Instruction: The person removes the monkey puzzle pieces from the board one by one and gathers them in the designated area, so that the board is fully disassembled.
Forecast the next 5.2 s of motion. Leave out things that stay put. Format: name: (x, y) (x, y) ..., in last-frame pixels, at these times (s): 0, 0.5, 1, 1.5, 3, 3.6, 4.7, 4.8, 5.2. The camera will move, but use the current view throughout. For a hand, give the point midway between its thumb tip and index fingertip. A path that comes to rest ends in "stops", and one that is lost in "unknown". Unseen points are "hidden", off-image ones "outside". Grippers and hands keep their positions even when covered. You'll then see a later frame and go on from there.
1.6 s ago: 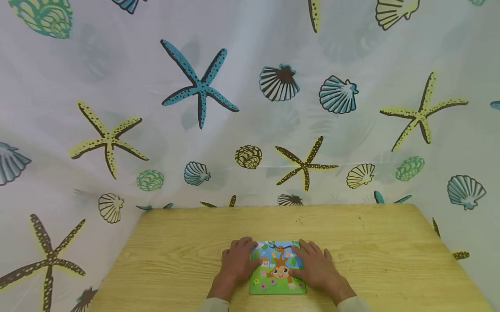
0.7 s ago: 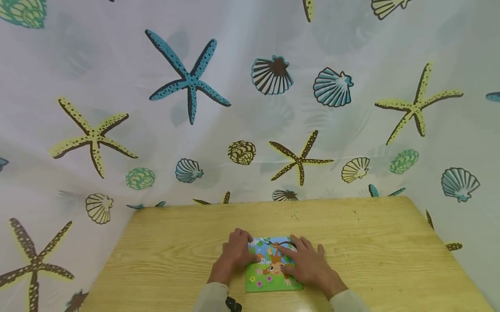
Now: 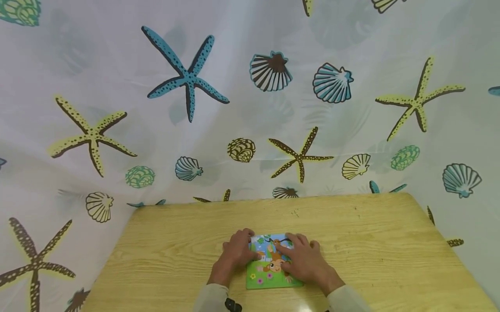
puzzle piece with sky and green leaves: (258, 242) (257, 242) (223, 238) stops
puzzle piece with branch and monkey tail: (273, 242) (273, 242) (273, 242) (273, 242) (273, 242) (273, 242) (273, 242) (269, 240) (243, 234)
left hand: (244, 236) (242, 231) (213, 225) (210, 225) (255, 235) (255, 236) (256, 230) (253, 228) (229, 222)

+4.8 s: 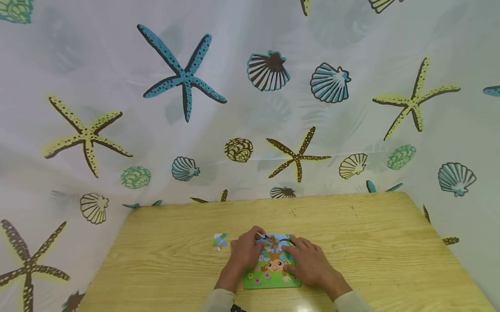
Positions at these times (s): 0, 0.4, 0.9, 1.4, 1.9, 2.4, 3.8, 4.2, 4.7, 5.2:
puzzle piece with branch and monkey tail: (267, 240) (241, 234) (235, 238) stops
puzzle piece with sky and dark branch end: (286, 240) (286, 240) (286, 240) (286, 240) (286, 240) (286, 240) (286, 240) (286, 242) (279, 240) (234, 251)
left hand: (250, 228) (227, 223) (221, 226) (221, 225) (249, 230) (262, 236) (266, 242) (266, 242) (258, 232) (221, 236)

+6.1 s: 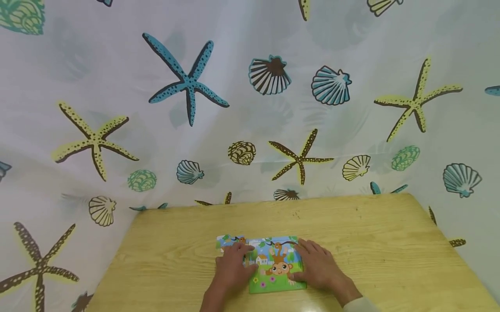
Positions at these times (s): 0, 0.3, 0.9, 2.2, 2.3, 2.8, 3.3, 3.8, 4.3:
puzzle piece with house and white fence: (260, 261) (260, 261) (259, 260) (220, 263) stops
left hand: (242, 245) (246, 252) (246, 254) (205, 244) (204, 245) (203, 246) (238, 247) (258, 251) (256, 251)
right hand: (274, 248) (272, 249) (267, 257) (266, 257) unknown

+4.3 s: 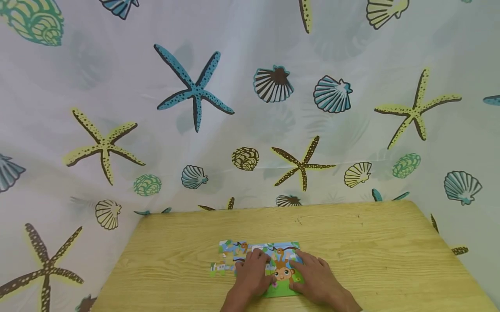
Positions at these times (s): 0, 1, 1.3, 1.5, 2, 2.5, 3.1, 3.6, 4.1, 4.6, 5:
puzzle piece with monkey forehead and eye: (279, 268) (274, 263) (245, 259) (218, 254) (206, 255) stops
puzzle piece with tree and monkey ear: (293, 265) (293, 265) (293, 265) (293, 265) (293, 265) (293, 265) (293, 265) (293, 265) (294, 265) (290, 262) (256, 259)
left hand: (259, 256) (256, 247) (230, 238) (206, 234) (192, 237) (197, 237) (263, 254) (274, 256) (273, 257) (270, 248) (241, 240)

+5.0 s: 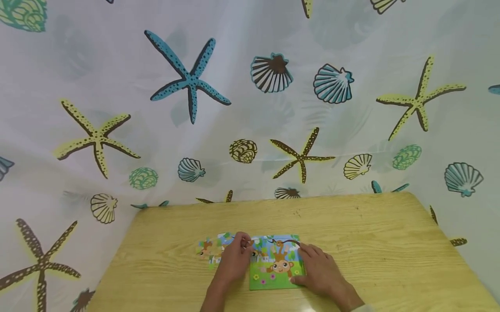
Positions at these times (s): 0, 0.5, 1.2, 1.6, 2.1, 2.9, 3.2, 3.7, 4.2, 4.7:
puzzle piece with tree and monkey ear: (255, 252) (209, 254) (199, 269) stops
green puzzle piece with flowers: (259, 280) (259, 280) (259, 280) (259, 280) (259, 280) (261, 281) (262, 282) (260, 280) (235, 276) (200, 290)
left hand: (239, 234) (196, 241) (187, 251) (228, 254) (250, 262) (247, 264) (247, 263) (248, 261) (221, 257) (190, 272)

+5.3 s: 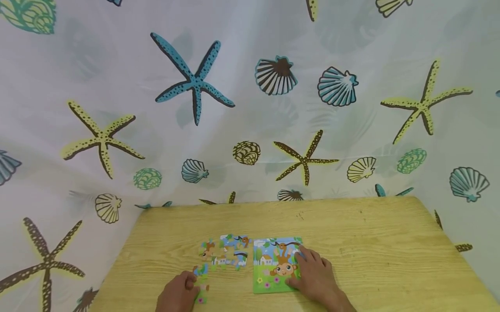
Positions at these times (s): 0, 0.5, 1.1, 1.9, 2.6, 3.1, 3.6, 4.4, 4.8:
green puzzle piece with monkey chin: (280, 284) (280, 284) (280, 284) (283, 283) (235, 282) (223, 286) stops
left hand: (192, 271) (241, 260) (260, 262) (263, 264) (218, 262) (208, 267) (226, 259) (279, 262) (277, 264)

